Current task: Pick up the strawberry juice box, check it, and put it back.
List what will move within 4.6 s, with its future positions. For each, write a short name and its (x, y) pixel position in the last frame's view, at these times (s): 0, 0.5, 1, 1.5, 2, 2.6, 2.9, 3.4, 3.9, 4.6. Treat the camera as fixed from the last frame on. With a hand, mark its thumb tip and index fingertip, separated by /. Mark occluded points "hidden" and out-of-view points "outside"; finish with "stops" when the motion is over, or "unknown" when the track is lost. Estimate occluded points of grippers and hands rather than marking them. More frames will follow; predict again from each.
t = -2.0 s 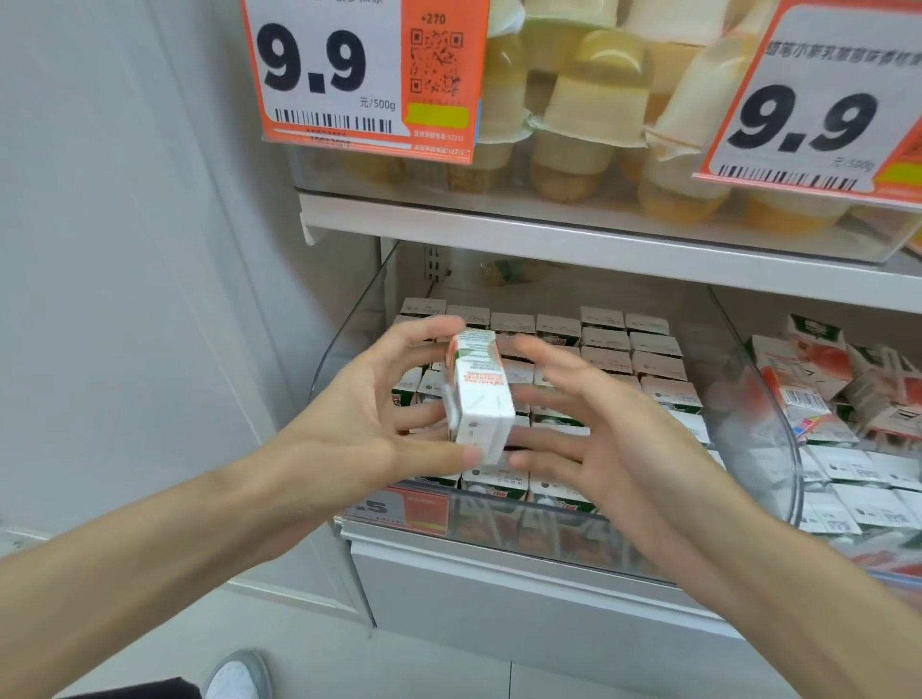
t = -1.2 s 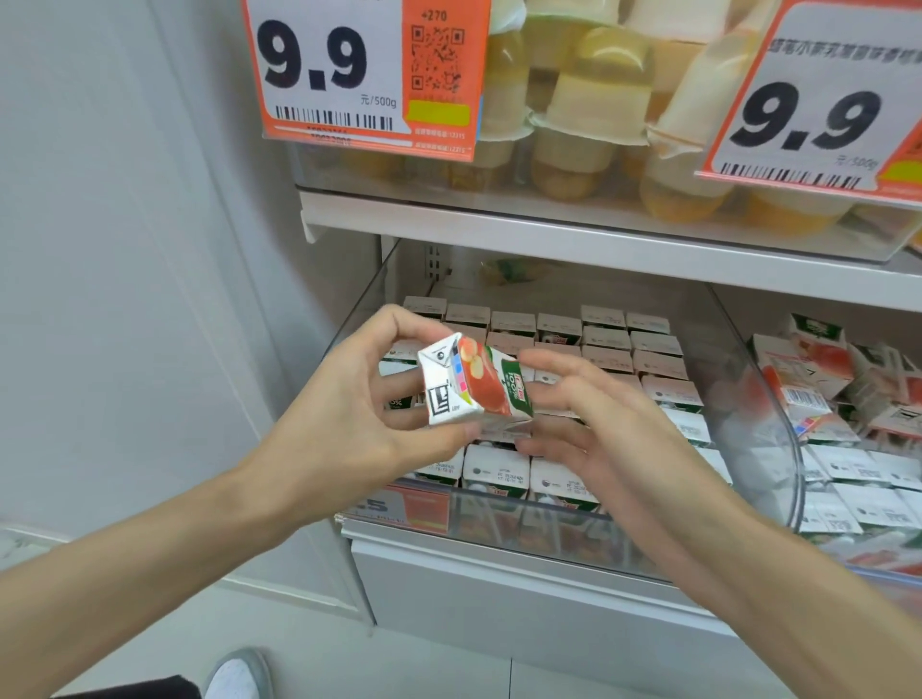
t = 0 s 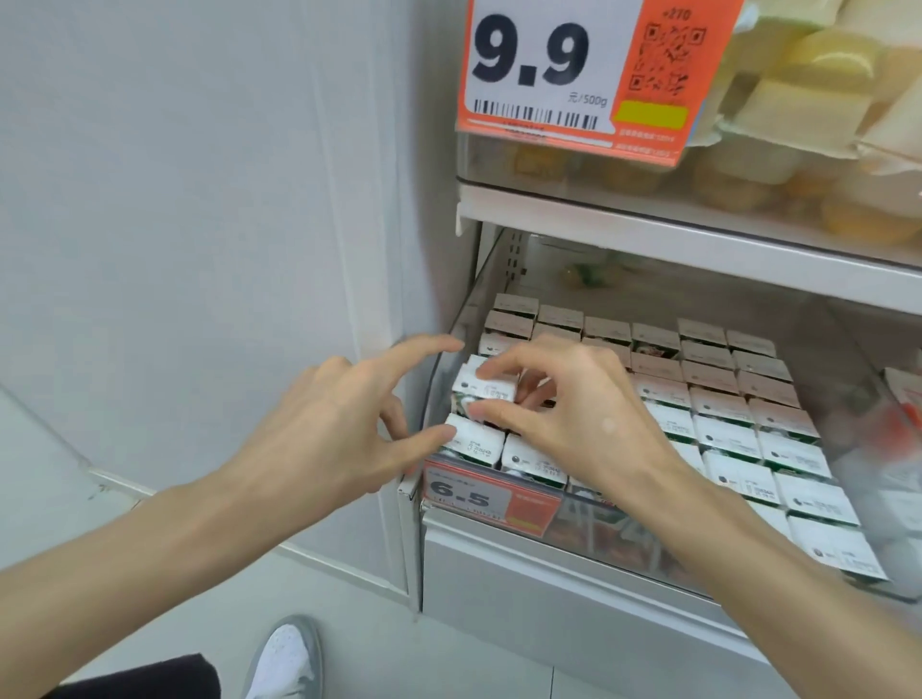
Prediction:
small juice box with red fruit print: (486, 386) (487, 405) stops
small juice box with red fruit print: (494, 375) (494, 375) (494, 351) (589, 397) (609, 400) (597, 407) (600, 402) (598, 404) (607, 402) (614, 395)
left hand: (463, 430)/(470, 340) (461, 431)/(477, 339) (470, 414)/(484, 344) (593, 396)/(600, 344) (599, 388)/(612, 365) (606, 403)/(619, 374) (605, 375)/(622, 378) (609, 400)/(628, 366) (585, 396)/(597, 348) (606, 404)/(609, 355)
right hand: (471, 405)/(479, 376) (509, 384)/(510, 356) (512, 355)/(520, 332) (660, 357)/(637, 350) (659, 397)/(659, 374) (616, 440)/(621, 391) (630, 430)/(638, 379) (639, 413)/(611, 392) (641, 411)/(635, 380) (633, 435)/(618, 374)

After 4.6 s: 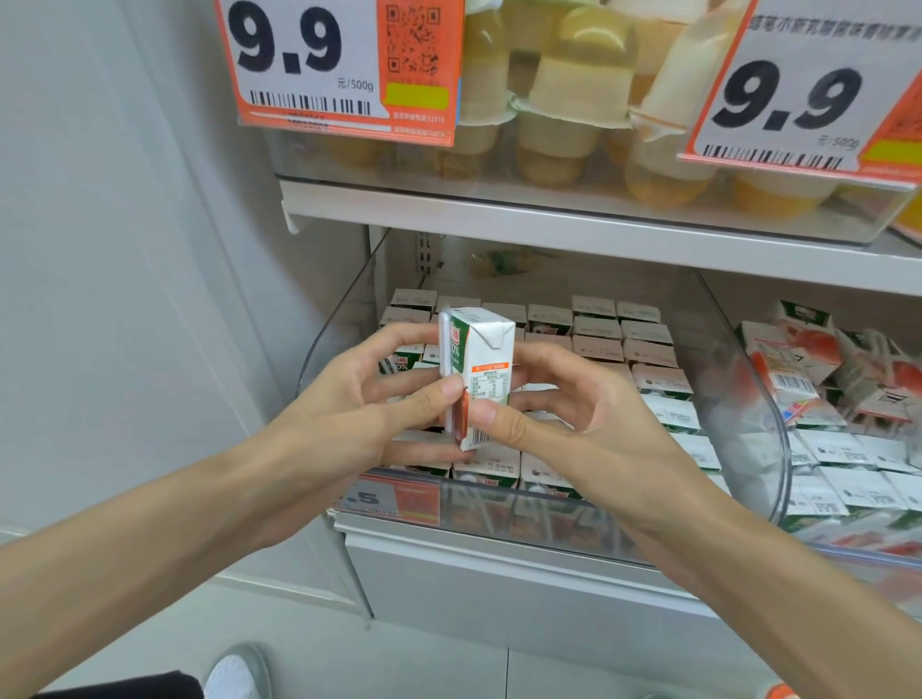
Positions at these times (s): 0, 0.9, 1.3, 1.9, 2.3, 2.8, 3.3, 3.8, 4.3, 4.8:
small juice box with red fruit print: (477, 376) (497, 375) (489, 374) (403, 324) (371, 353) (376, 368) stops
small juice box with red fruit print: (437, 378) (437, 378) (437, 378) (437, 378) (437, 378) (437, 378) (437, 378) (449, 348) (498, 376) (480, 371)
left hand: (460, 387)/(471, 338) (457, 358)/(483, 347) (467, 408)/(478, 345) (362, 383)/(351, 341) (340, 425)/(333, 343) (340, 410)/(338, 333) (363, 402)/(367, 348) (416, 382)/(409, 298) (480, 370)/(499, 349) (455, 369)/(498, 372)
right hand: (477, 414)/(478, 356) (523, 348)/(499, 351) (488, 425)/(492, 369) (416, 331)/(430, 285) (383, 365)/(389, 338) (433, 386)/(441, 360) (439, 386)/(451, 364) (472, 329)/(474, 292) (530, 367)/(537, 340) (523, 366)/(514, 367)

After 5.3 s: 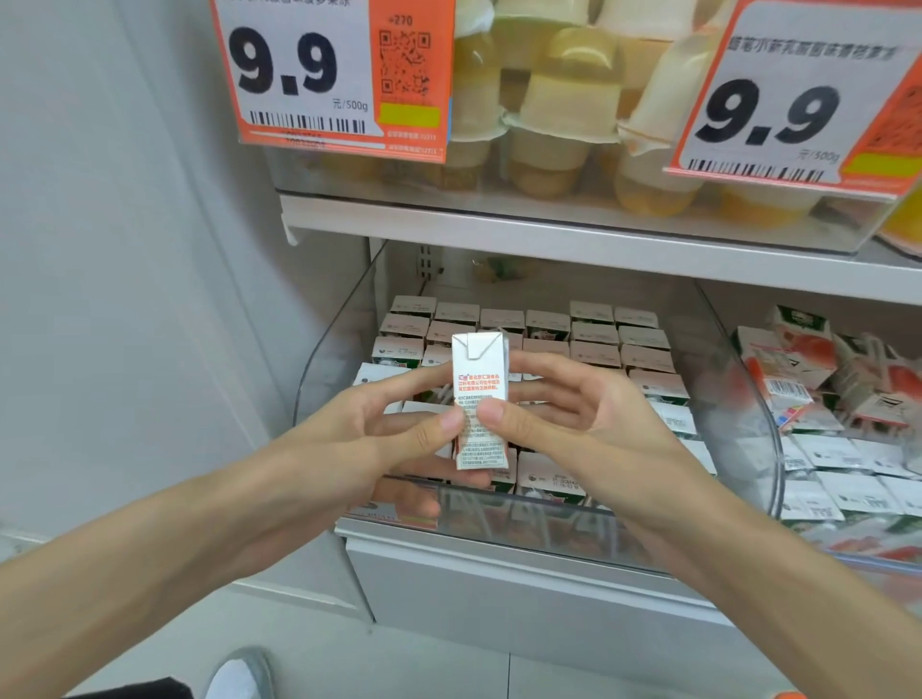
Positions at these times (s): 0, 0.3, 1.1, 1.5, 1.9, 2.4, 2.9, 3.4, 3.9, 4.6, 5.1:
small juice box with red fruit print: (480, 401) (484, 377) (474, 379) (478, 396) (477, 388) (502, 383) (485, 379) (486, 387) (470, 383) (462, 358) (436, 348)
left hand: (472, 412)/(485, 362) (462, 392)/(476, 347) (452, 379)/(489, 373) (459, 367)/(471, 342) (469, 392)/(502, 373) (488, 475)/(496, 317) (479, 421)/(483, 333) (482, 458)/(502, 341) (465, 430)/(467, 367) (413, 384)/(420, 317) (343, 371)/(375, 348)
right hand: (487, 414)/(488, 361) (495, 390)/(488, 376) (501, 385)/(505, 368) (504, 367)/(502, 351) (497, 367)/(459, 376) (517, 348)/(490, 377) (524, 328)/(490, 366) (501, 349)/(494, 336) (473, 426)/(475, 367) (470, 365)/(479, 317) (443, 334)/(445, 299)

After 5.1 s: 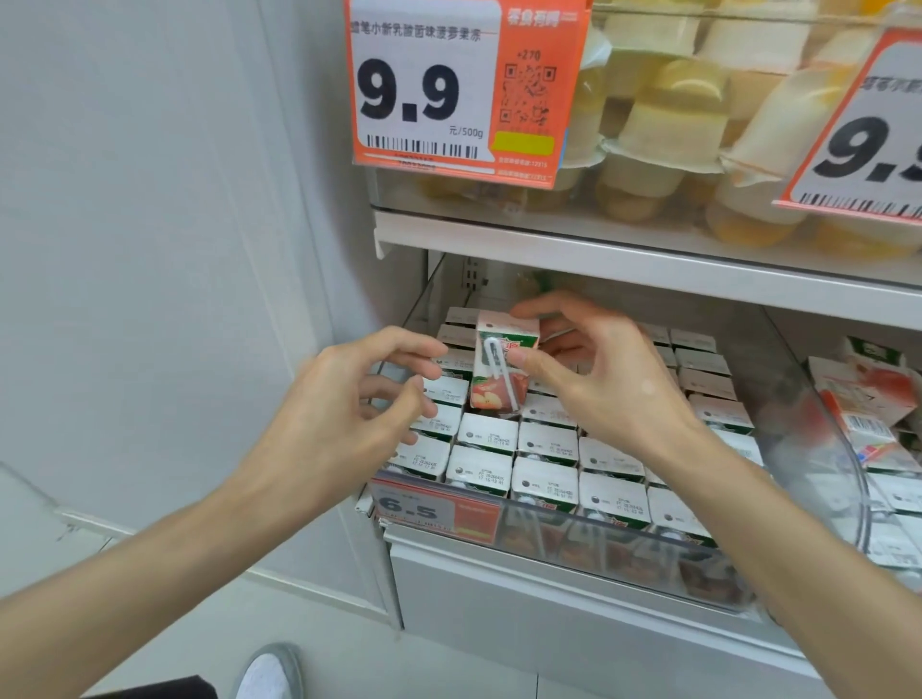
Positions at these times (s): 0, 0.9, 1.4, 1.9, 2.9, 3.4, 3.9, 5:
small juice box with red fruit print: (503, 363) (498, 401) (498, 401) (498, 401) hidden hidden hidden hidden
small juice box with red fruit print: (549, 409) (549, 409) (549, 409) (551, 401) (586, 408) (564, 424) (555, 402) (562, 414)
left hand: (411, 381)/(447, 361) (449, 410)/(490, 395) (454, 404)/(499, 399) (457, 410)/(503, 400) (546, 387)/(584, 376) (557, 418)/(574, 401) (544, 405)/(533, 387) (553, 428)/(550, 394)
right hand: (509, 349)/(512, 316) (560, 425)/(558, 392) (568, 416)/(551, 387) (561, 417)/(564, 387) (631, 399)/(618, 376) (572, 458)/(568, 391) (575, 424)/(571, 394) (576, 413)/(566, 386)

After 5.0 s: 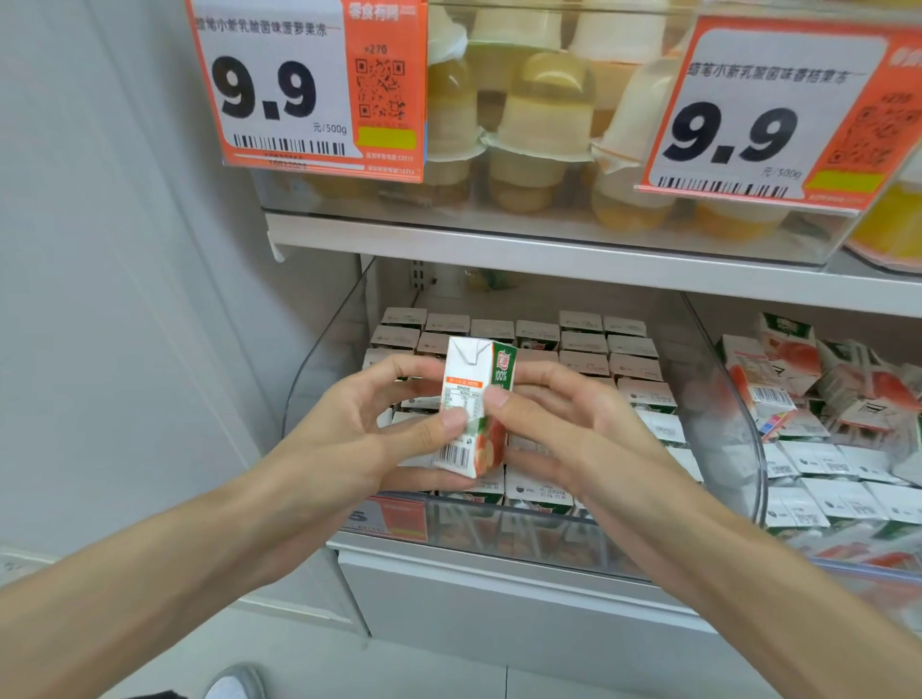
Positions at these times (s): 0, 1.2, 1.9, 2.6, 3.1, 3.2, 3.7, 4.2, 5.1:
small juice box with red fruit print: (475, 406) (492, 400) (477, 388) (483, 394) (473, 403) (461, 392) (453, 398) (467, 378) (473, 381)
left hand: (463, 420)/(467, 387) (466, 397)/(491, 332) (451, 373)/(479, 348) (466, 414)/(451, 309) (483, 465)/(486, 345) (492, 448)/(489, 349) (483, 425)/(463, 378) (489, 421)/(440, 375) (445, 422)/(448, 344)
right hand: (485, 404)/(482, 378) (520, 348)/(500, 343) (480, 449)/(488, 359) (488, 378)/(491, 343) (501, 350)/(468, 376) (489, 365)/(469, 351) (470, 448)/(465, 341) (471, 426)/(471, 365) (476, 400)/(481, 346)

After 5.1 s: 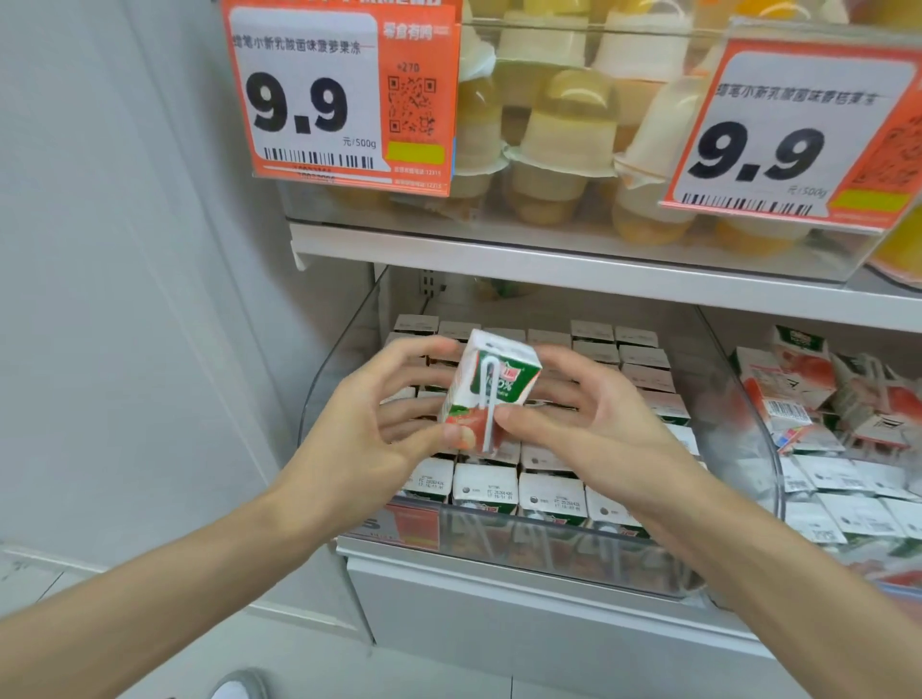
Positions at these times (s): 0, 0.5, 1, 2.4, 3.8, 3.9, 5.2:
small juice box with red fruit print: (488, 391) (506, 375) (496, 404) (496, 414) hidden hidden hidden
small juice box with red fruit print: hidden (548, 416) (548, 416) (562, 395) (525, 417) (520, 414) (518, 425)
left hand: (460, 431)/(464, 353) (424, 411)/(451, 360) (481, 420)/(497, 371) (479, 426)/(500, 390) (486, 411)/(533, 415) (490, 405)/(537, 419) (485, 423)/(490, 401)
right hand: (492, 410)/(497, 356) (510, 370)/(520, 331) (495, 415)/(496, 380) (568, 378)/(567, 345) (570, 421)/(554, 425) (560, 428)/(546, 422) (559, 459)/(549, 401)

